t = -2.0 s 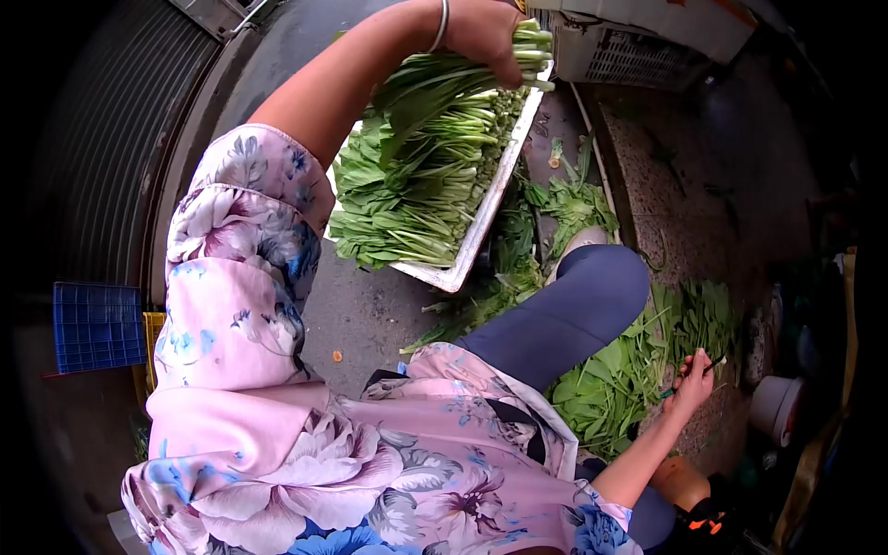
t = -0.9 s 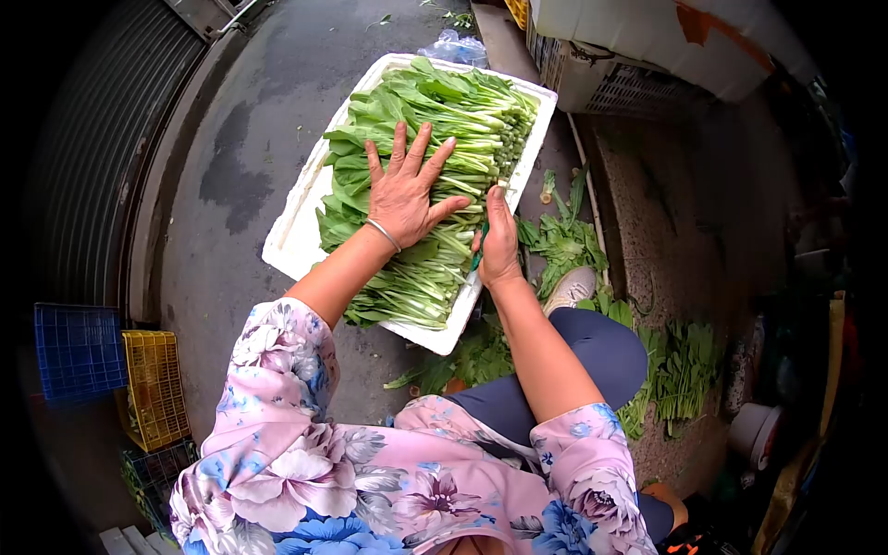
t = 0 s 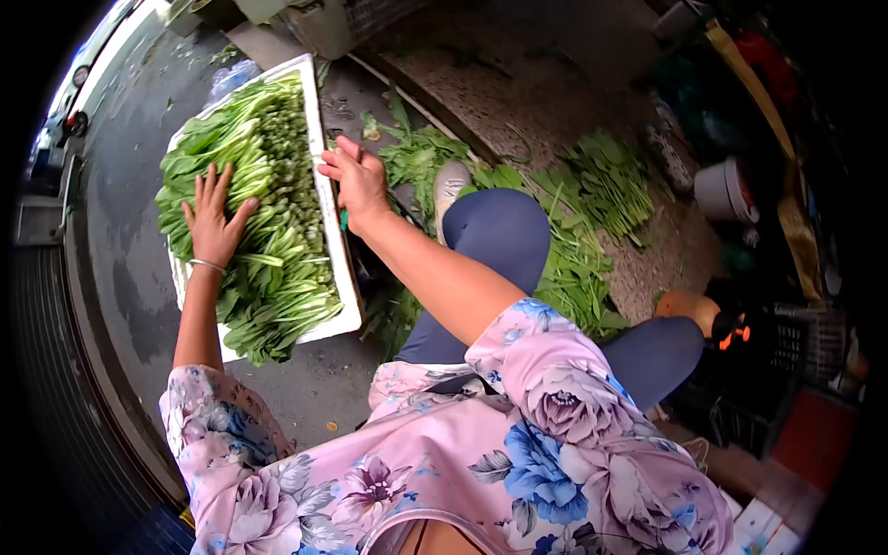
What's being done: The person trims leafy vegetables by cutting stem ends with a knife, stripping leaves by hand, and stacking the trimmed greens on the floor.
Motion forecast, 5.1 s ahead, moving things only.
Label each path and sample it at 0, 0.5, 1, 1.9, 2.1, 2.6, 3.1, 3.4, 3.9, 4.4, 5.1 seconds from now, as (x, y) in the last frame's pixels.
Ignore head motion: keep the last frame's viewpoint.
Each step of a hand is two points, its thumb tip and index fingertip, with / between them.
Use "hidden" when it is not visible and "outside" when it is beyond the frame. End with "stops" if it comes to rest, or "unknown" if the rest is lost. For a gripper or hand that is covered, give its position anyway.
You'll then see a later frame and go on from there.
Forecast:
small green-handled knife: (343, 208) (643, 237) (606, 255) (640, 270) (629, 276) (637, 221) (620, 225) (640, 228) (657, 258) (670, 282) (645, 289)
bunch of pale-stemmed leafy greens: hidden hidden (560, 233) (599, 226) (595, 225) (568, 218) (575, 220) (575, 223) (573, 223) (568, 232) (590, 232)
leafy green stalk: hidden hidden hidden hidden hidden hidden hidden (621, 202) (635, 204) (642, 218) (609, 246)
left hand: (254, 201)/(231, 166) (670, 170)/(675, 148) (644, 170)/(642, 168) (633, 245)/(627, 236) (626, 245)/(620, 237) (609, 246)/(600, 233) (604, 245)/(597, 235) (606, 248)/(598, 241) (611, 250)/(604, 244) (599, 265)/(595, 261) (626, 256)/(622, 247)
right hand: (338, 146)/(341, 138) (634, 223)/(630, 219) (601, 257)/(607, 255) (652, 252)/(635, 249) (639, 255)/(629, 261) (625, 214)/(628, 222) (614, 220)/(619, 217) (635, 226)/(640, 226) (658, 240)/(653, 237) (664, 265)/(667, 263) (660, 265)/(647, 257)

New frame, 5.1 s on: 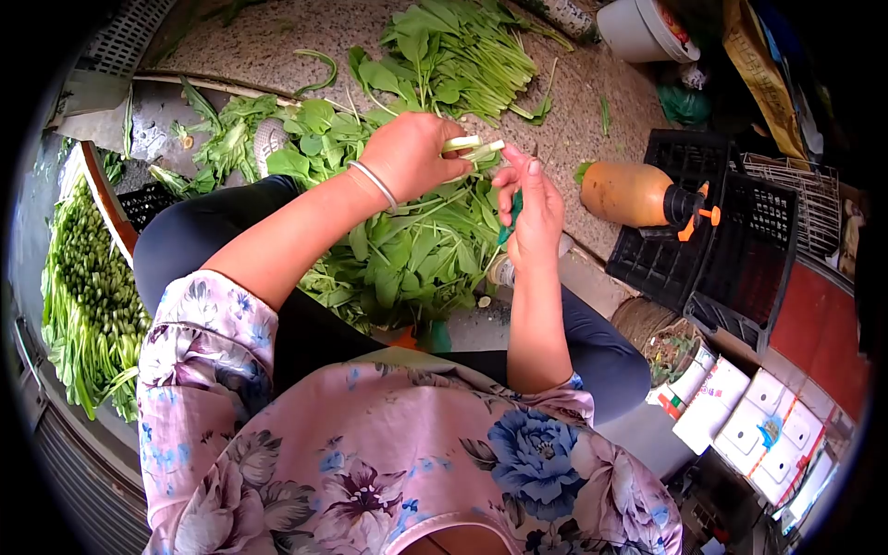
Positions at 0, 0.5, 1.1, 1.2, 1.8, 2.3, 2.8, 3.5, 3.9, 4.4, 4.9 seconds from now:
small green-handled knife: (515, 205) (500, 199) (488, 194) (508, 187) (467, 149) (503, 176) (519, 190) (502, 163) (458, 188) (429, 135) (488, 170)
bunch of pale-stemmed leafy greens: (388, 155) (352, 136) (339, 119) (340, 118) (339, 109) (355, 120) (325, 94) (380, 131) (352, 140) (323, 99) (359, 183)
leafy green stalk: hidden hidden hidden hidden (415, 102) (431, 127) (423, 140) (409, 150) (365, 156) hidden hidden
leafy green stalk: hidden hidden hidden hidden hidden hidden hidden hidden hidden (398, 100) (432, 103)
left hand: (463, 166)/(455, 153) (405, 137)/(393, 125) (382, 103)/(372, 92) (380, 106)/(369, 97) (381, 94)/(366, 88) (402, 118)/(393, 106) (370, 82)/(360, 72) (446, 108)/(436, 105) (404, 140)/(394, 135) (372, 74)/(351, 71) (426, 228)/(429, 220)
right hand: (529, 162)/(507, 152) (477, 199)/(484, 191) (467, 151)/(467, 149) (499, 160)/(494, 159) (442, 152)/(449, 148) (466, 168)/(473, 159) (476, 182)/(485, 173) (518, 100)/(492, 97) (466, 154)/(436, 156) (419, 139)/(431, 134) (473, 137)/(471, 142)

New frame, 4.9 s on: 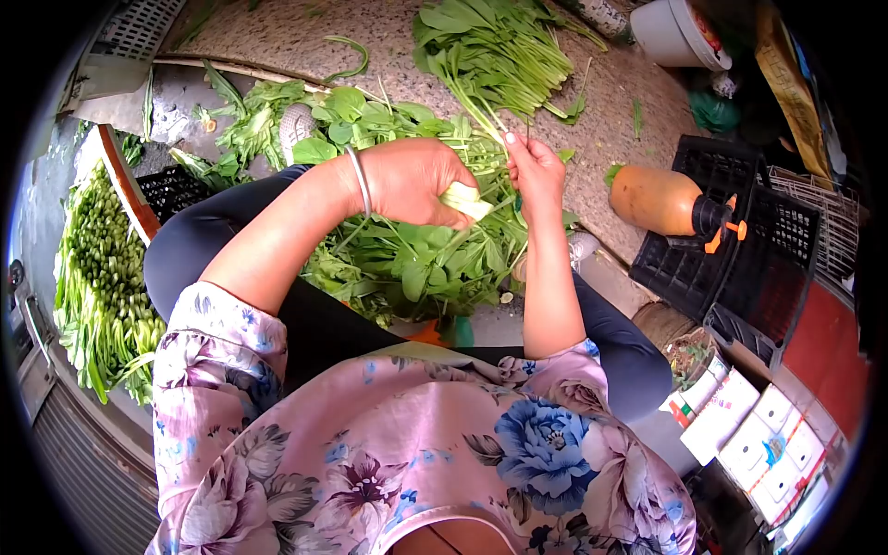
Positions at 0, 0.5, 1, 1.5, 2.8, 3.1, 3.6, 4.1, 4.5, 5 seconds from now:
small green-handled knife: (523, 169) (527, 188) (526, 191) (518, 205) (564, 93) (561, 85) (545, 144) (541, 178) (539, 187) (570, 177)
bunch of pale-stemmed leafy greens: (395, 178) (420, 151) (423, 152) (424, 145) (404, 132) (401, 134) (404, 130) (421, 135) (425, 140) (424, 131)
leafy green stalk: (469, 97) (476, 174) (472, 173) (466, 171) hidden hidden hidden hidden hidden hidden
leafy green stalk: hidden hidden hidden hidden hidden (518, 59) (512, 67) (472, 127) (472, 143) (479, 132)
left hand: (464, 228)/(466, 219) (488, 173)/(487, 150) (487, 172)/(478, 153) (489, 160)/(480, 160) (463, 146)/(447, 134) (466, 150)/(447, 134) (470, 150)/(462, 130) (488, 137)/(512, 122) (502, 151)/(507, 134) (504, 145)/(496, 128)
right hand: (510, 135)/(507, 139) (529, 148)/(511, 170) (523, 156)/(507, 167) (525, 172)/(507, 175) (544, 94)/(559, 93) (544, 84)/(557, 84) (541, 101)/(543, 102) (530, 155)/(528, 150) (540, 157)/(538, 155) (590, 140)/(581, 143)

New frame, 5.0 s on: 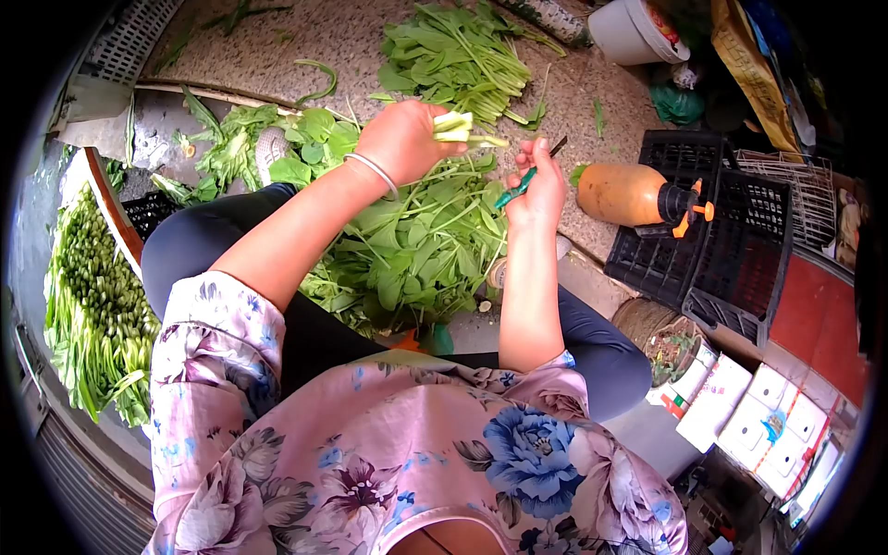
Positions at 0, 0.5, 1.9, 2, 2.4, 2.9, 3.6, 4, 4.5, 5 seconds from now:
small green-handled knife: (529, 176) (486, 190) (460, 130) (466, 144) (478, 221) (504, 207) (522, 215) (517, 220) (515, 103) (521, 142)
bunch of pale-stemmed leafy greens: (386, 143) (389, 143) (345, 140) (345, 137) (372, 145) (400, 144) (408, 170) (403, 174) (381, 165) (379, 148)
leafy green stalk: hidden hidden (428, 105) (446, 120) (462, 195) (479, 187) (436, 207) (432, 192) (428, 196) hidden
leafy green stalk: hidden hidden hidden hidden hidden hidden hidden hidden (468, 74) (450, 87)
left hand: (461, 150)/(453, 135) (462, 153)/(452, 137) (412, 140)/(402, 127) (409, 135)/(394, 123) (431, 148)/(422, 129) (490, 136)/(485, 122) (484, 163)/(487, 154) (481, 186)/(473, 178) (469, 197)/(467, 184) (460, 162)/(449, 147)
right hand: (545, 139)/(537, 143) (505, 156)/(483, 140) (467, 95)/(463, 102) (469, 106)/(462, 114) (461, 191)/(465, 193) (470, 201)/(473, 188) (526, 163)/(517, 134) (514, 175)/(503, 147) (496, 99)/(506, 95) (502, 135)/(506, 130)

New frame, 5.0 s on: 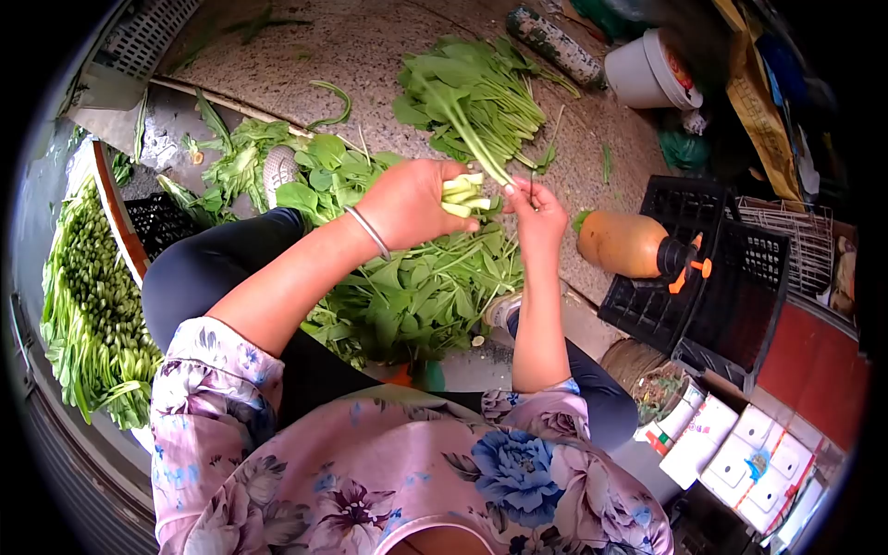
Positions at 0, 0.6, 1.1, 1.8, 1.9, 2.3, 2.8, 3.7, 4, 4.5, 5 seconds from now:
small green-handled knife: (530, 194) (537, 270) (515, 239) (510, 150) (513, 147) (526, 141) (529, 160) (513, 229) (505, 242) (496, 220) (490, 204)
bunch of pale-stemmed leafy greens: (391, 197) (414, 217) (392, 211) (388, 212) (388, 212) (387, 211) (388, 210) (412, 195) (415, 197) (393, 199) (391, 195)
leafy green stalk: (465, 132) (457, 215) hidden hidden hidden hidden hidden hidden hidden hidden hidden
leafy green stalk: hidden hidden hidden hidden hidden (484, 115) (490, 103) (451, 194) (447, 200) hidden hidden
leafy green stalk: hidden hidden hidden hidden hidden hidden hidden hidden hidden (475, 136) (449, 160)
left hand: (470, 219)/(460, 202) (497, 241)/(495, 224) (458, 235)/(450, 219) (436, 235)/(446, 222) (436, 240)/(446, 227) (442, 239)/(447, 228) (436, 238)/(448, 222) (489, 209)/(491, 188) (488, 212)/(482, 196) (446, 226)/(438, 207) (458, 209)/(459, 189)
right hand: (512, 186)/(516, 180) (556, 242)/(527, 222) (499, 225)/(508, 225) (498, 153)/(512, 146) (503, 153)/(516, 146) (510, 145)/(515, 147) (530, 115)/(530, 121) (531, 185)/(497, 189) (518, 213)/(500, 186) (486, 170)/(488, 172) (476, 203)/(481, 198)

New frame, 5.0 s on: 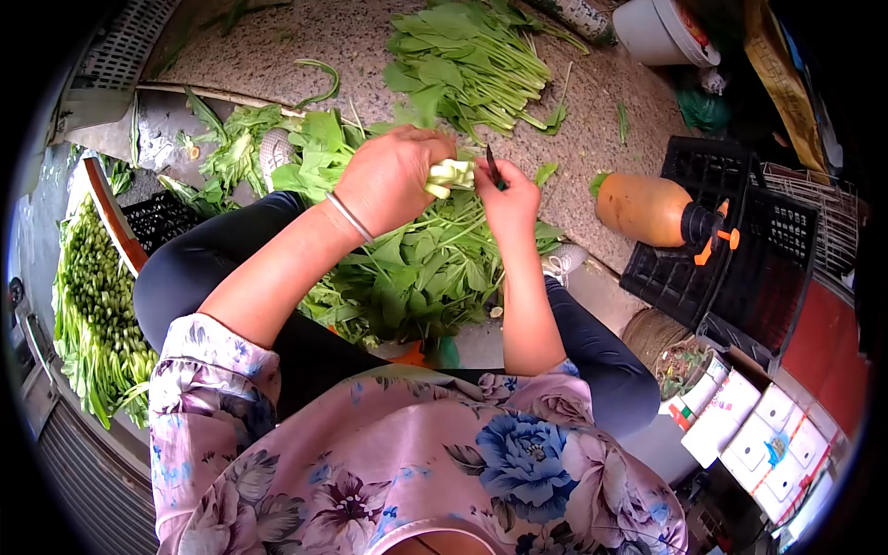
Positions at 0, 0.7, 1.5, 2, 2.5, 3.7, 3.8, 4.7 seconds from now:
small green-handled knife: (493, 169) (489, 220) (515, 135) (546, 145) (628, 151) hidden hidden (680, 240)
bunch of pale-stemmed leafy greens: (375, 169) (388, 176) (378, 178) (370, 189) (385, 174) (523, 325) (536, 333) (601, 205)
leafy green stalk: (444, 125) (422, 191) hidden hidden hidden hidden hidden hidden
leafy green stalk: hidden hidden (459, 97) (458, 106) (526, 127) hidden hidden hidden
left hand: (451, 178)/(450, 156) (462, 205)/(458, 187) (445, 205)/(443, 176) (435, 211)/(438, 181) (463, 196)/(456, 169) (621, 298)/(630, 252) (627, 304)/(636, 262) (650, 210)/(660, 164)
right hand: (477, 169)/(483, 164) (495, 186)/(478, 194) (492, 113)/(501, 107) (521, 120)/(527, 116) (590, 148)/(594, 136) (647, 266)/(659, 240) (667, 293)/(679, 258) (701, 245)/(677, 182)

